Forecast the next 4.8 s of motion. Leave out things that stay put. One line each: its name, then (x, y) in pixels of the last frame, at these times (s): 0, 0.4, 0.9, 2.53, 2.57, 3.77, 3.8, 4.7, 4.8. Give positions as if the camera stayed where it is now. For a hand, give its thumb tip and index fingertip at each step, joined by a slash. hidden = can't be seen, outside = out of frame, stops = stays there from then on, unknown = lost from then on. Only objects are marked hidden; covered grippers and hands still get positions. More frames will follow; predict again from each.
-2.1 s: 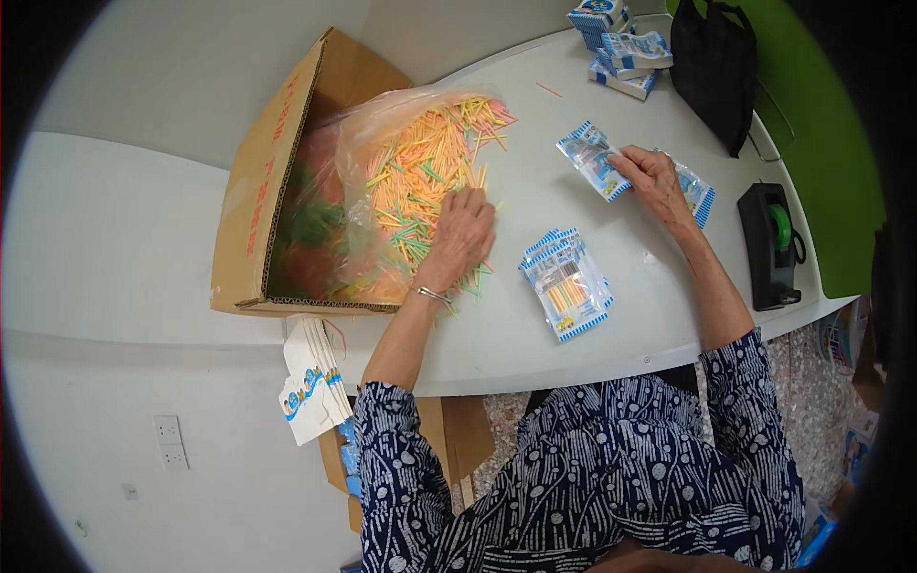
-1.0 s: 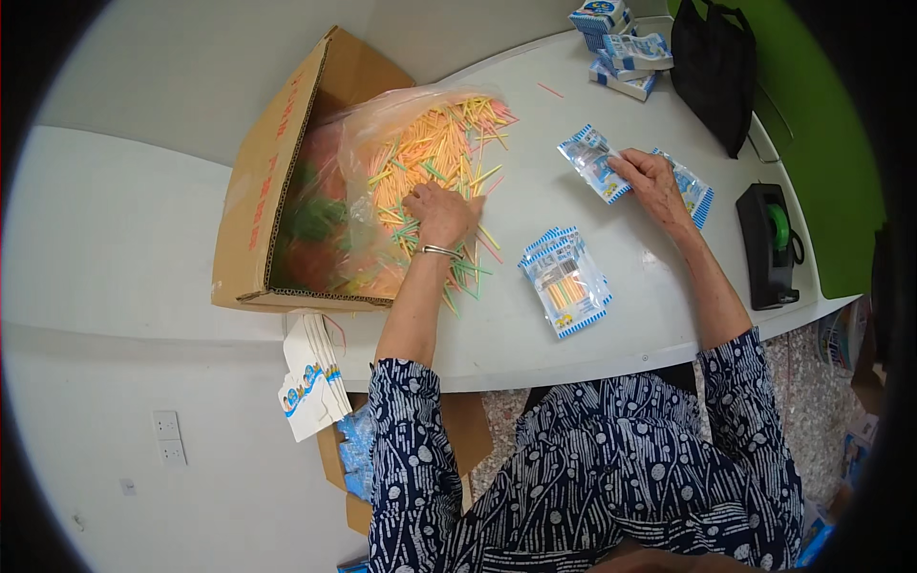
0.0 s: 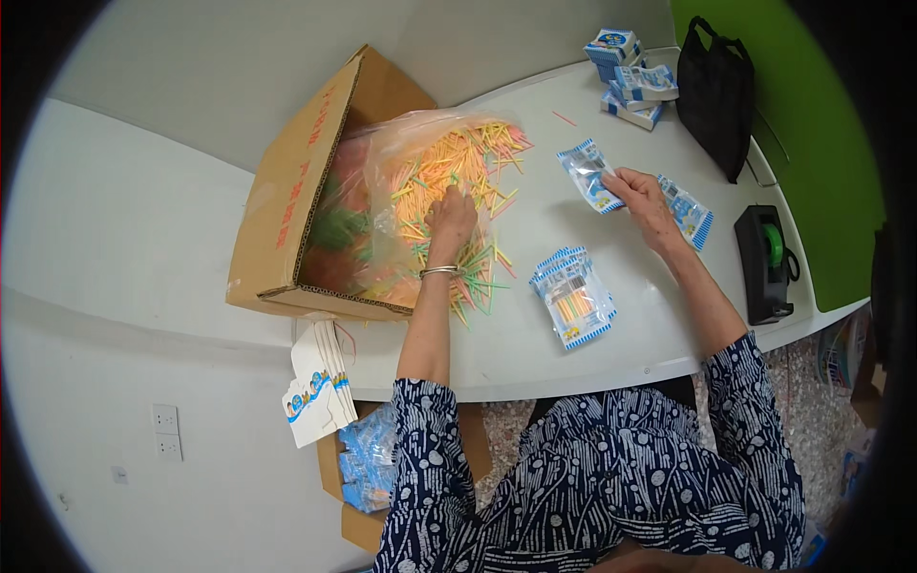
blue and clear candy pouch: (592, 176) (518, 159) (505, 162) (533, 219) (534, 219) (541, 223) (541, 222) (575, 266) (574, 271)
handful of colorful candy straws: (453, 189) (479, 184) (482, 192) (475, 183) (478, 182) (544, 227) (543, 228) (576, 279) (574, 282)
left hand: (467, 203)/(461, 204) (478, 170)/(493, 172) (475, 175)/(482, 179) (459, 157)/(489, 157) (464, 159)/(493, 160) (534, 201)/(530, 180) (535, 201)/(532, 178) (577, 252)/(567, 212) (576, 258)/(566, 220)
right hand: (603, 176)/(601, 193) (517, 165)/(511, 168) (512, 164)/(503, 165) (544, 222)/(534, 219) (544, 221)/(535, 219) (554, 217)/(546, 224) (554, 218)/(546, 224) (579, 279)/(580, 282) (585, 286)/(587, 286)

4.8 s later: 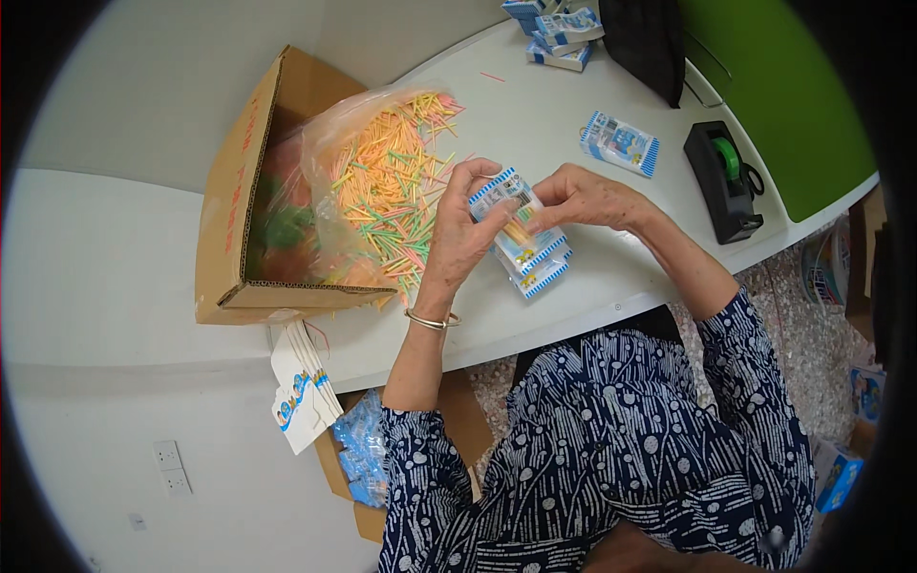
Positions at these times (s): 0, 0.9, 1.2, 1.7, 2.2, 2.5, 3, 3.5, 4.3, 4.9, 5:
blue and clear candy pouch: (516, 221) (523, 241) (528, 241) (536, 249) (546, 264) hidden hidden hidden hidden hidden hidden
stack of filled candy pouches: (534, 268) (530, 254) (532, 250) (537, 247) (543, 248) (557, 256) (445, 326) (374, 492) (380, 480) hidden hidden
handful of colorful candy straws: (519, 232) (532, 255) (536, 252) hidden hidden hidden hidden hidden hidden hidden hidden
left hand: (515, 207)/(497, 172) (544, 268)/(476, 229) (547, 266)/(472, 218) (553, 270)/(489, 209) (555, 289)/(496, 218) (558, 289)/(539, 221) (463, 342)/(426, 315) (385, 495)/(363, 495) (408, 479)/(376, 475) (372, 458)/(363, 461) (393, 430)/(387, 430)
right hand: (530, 233)/(535, 234) (535, 251)/(538, 209) (546, 251)/(545, 195) (563, 269)/(564, 186) (562, 300)/(553, 219) (568, 297)/(557, 224) (569, 289)/(550, 213) (583, 254)/(562, 194) (584, 251)/(562, 199) (615, 133)/(625, 108) (614, 123)/(628, 101)

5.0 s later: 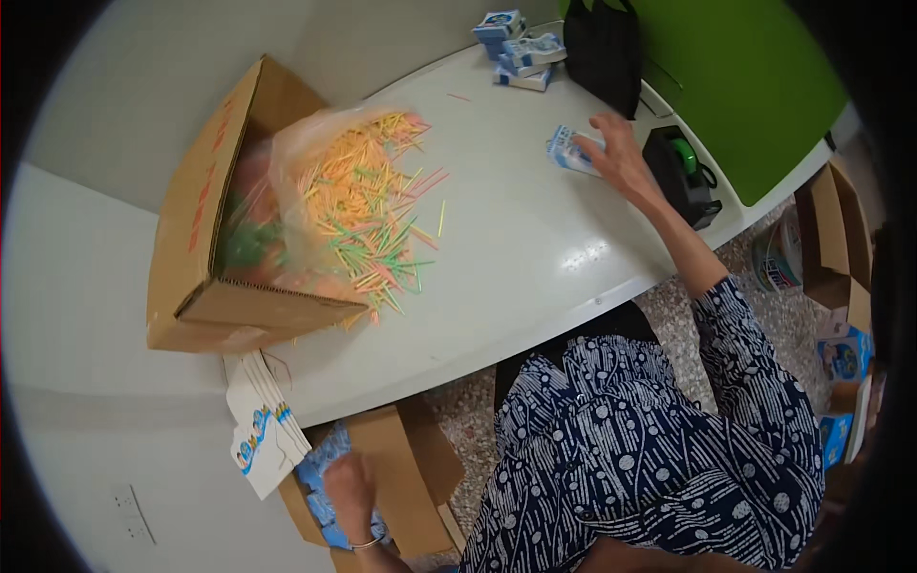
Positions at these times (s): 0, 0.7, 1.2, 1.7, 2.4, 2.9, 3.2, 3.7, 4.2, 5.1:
blue and clear candy pouch: (579, 152) (546, 160) (507, 225) (495, 225) (494, 229) (494, 228) (490, 194) (429, 186) (421, 178) (456, 216)
handful of colorful candy straws: hidden hidden hidden hidden hidden hidden (369, 204) (410, 219) (400, 220) (381, 196)
left hand: (367, 461)/(360, 461) (497, 218)/(471, 194) (489, 227)/(484, 221) (413, 248)/(403, 221) (392, 262)/(402, 226) (399, 222)/(398, 213) (384, 217)/(376, 213) (410, 203)/(411, 195) (389, 195)/(398, 188) (363, 172)/(384, 167)
right hand: (577, 137)/(590, 118) (559, 159)/(562, 151) (514, 226)/(516, 222) (505, 219)/(519, 224) (503, 221)/(510, 227) (503, 219)/(512, 227) (499, 196)/(503, 212) (432, 186)/(423, 186) (427, 175)/(417, 177) (461, 216)/(456, 222)

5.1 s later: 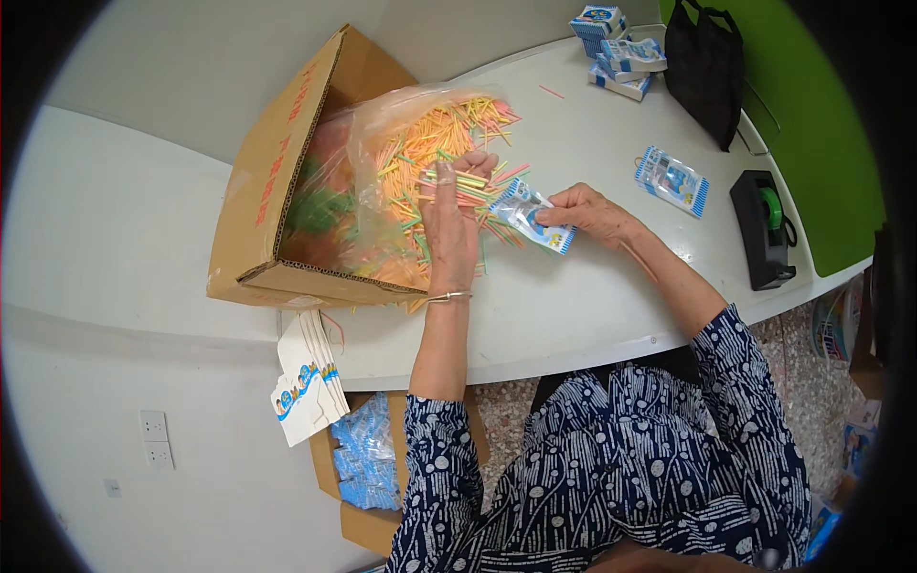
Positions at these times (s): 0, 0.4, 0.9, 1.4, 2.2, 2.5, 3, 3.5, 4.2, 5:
blue and clear candy pouch: (533, 216) (538, 231) (540, 229) (533, 219) (542, 223) (549, 232) (560, 299) stops
handful of colorful candy straws: (458, 186) (462, 187) (486, 206) (491, 197) (543, 236) (550, 243) (562, 305) stops
left hand: (442, 162)/(465, 157) (449, 161)/(463, 154) (495, 186)/(504, 178) (444, 173)/(466, 162) (535, 217)/(537, 187) (542, 223)/(534, 187) (507, 265)/(513, 220) (486, 217)/(491, 188) (567, 248)/(565, 214) (481, 193)/(445, 183)
right hand: (538, 219)/(533, 224) (544, 235)/(536, 239) (544, 232)/(534, 235) (544, 222)/(532, 223) (547, 228)/(538, 228) (551, 244)/(547, 246) (681, 170)/(692, 160) (681, 175)/(688, 163) (666, 174)/(677, 153) (672, 173)/(679, 150)

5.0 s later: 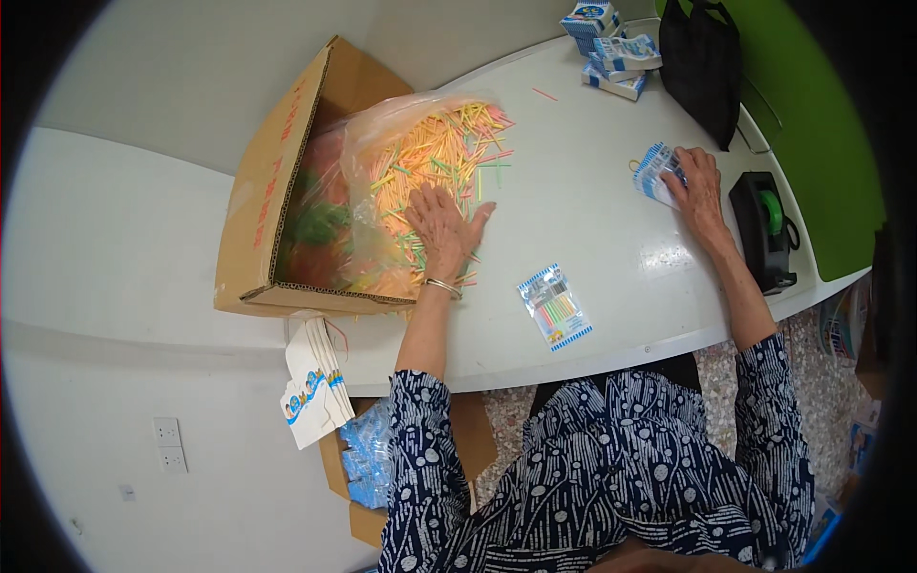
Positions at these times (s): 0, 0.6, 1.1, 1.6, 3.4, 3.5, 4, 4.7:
blue and clear candy pouch: (663, 176) (664, 178) (664, 175) (661, 175) (535, 227) (536, 228) (539, 239) (540, 247)
handful of colorful candy straws: hidden hidden (428, 179) (443, 192) (427, 198) (432, 199) (473, 216) (481, 226)
left hand: (478, 200)/(442, 191) (453, 190)/(444, 185) (434, 178)/(434, 178) (447, 185)/(443, 187) (405, 180)/(419, 183) (405, 179)/(420, 182) (439, 197)/(462, 198) (477, 222)/(495, 214)
right hand: (671, 174)/(677, 150) (673, 173)/(677, 160) (671, 172)/(675, 155) (668, 170)/(675, 156) (540, 219)/(543, 230) (541, 219)/(544, 230) (541, 230)/(540, 240) (540, 237)/(539, 246)

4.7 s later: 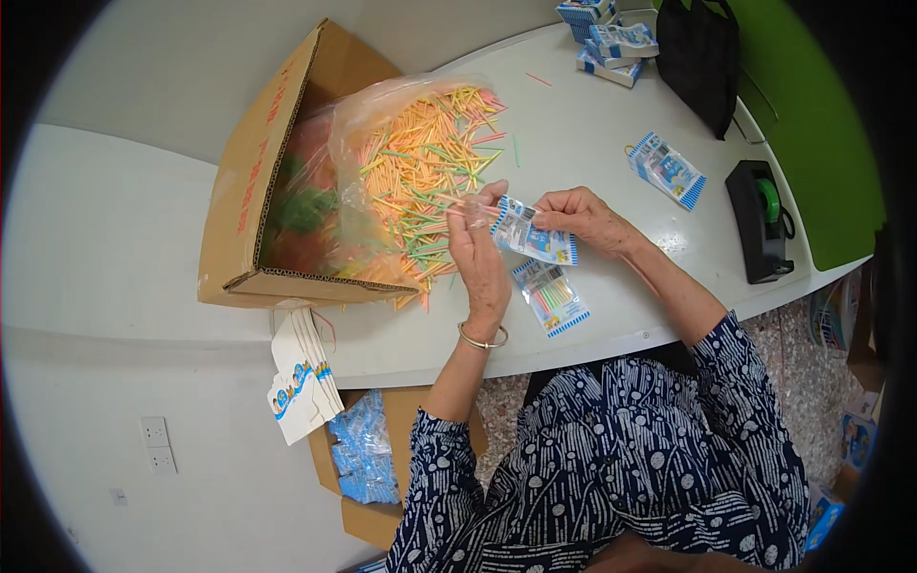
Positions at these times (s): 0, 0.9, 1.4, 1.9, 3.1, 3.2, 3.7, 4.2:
blue and clear candy pouch: (534, 232) (521, 237) (549, 287) stops
blue and clear candy pouch: (668, 170) (668, 170) (668, 170) (659, 165) (658, 159) (656, 158) (644, 159) (629, 161)
handful of colorful candy straws: (474, 211) (528, 247) (551, 293) stops
left hand: (472, 205)/(490, 196) (511, 218)/(502, 184) (538, 271)/(531, 238) (441, 242)/(435, 201) (445, 182)/(440, 172) (439, 179)/(436, 173) (457, 177)/(462, 177) (468, 172)/(469, 175)
right hand: (537, 221)/(535, 230) (529, 248)/(522, 248) (608, 185)/(619, 160) (667, 161)/(674, 154) (669, 154)/(673, 146) (665, 154)/(671, 147) (654, 157)/(660, 147) (642, 162)/(647, 163)

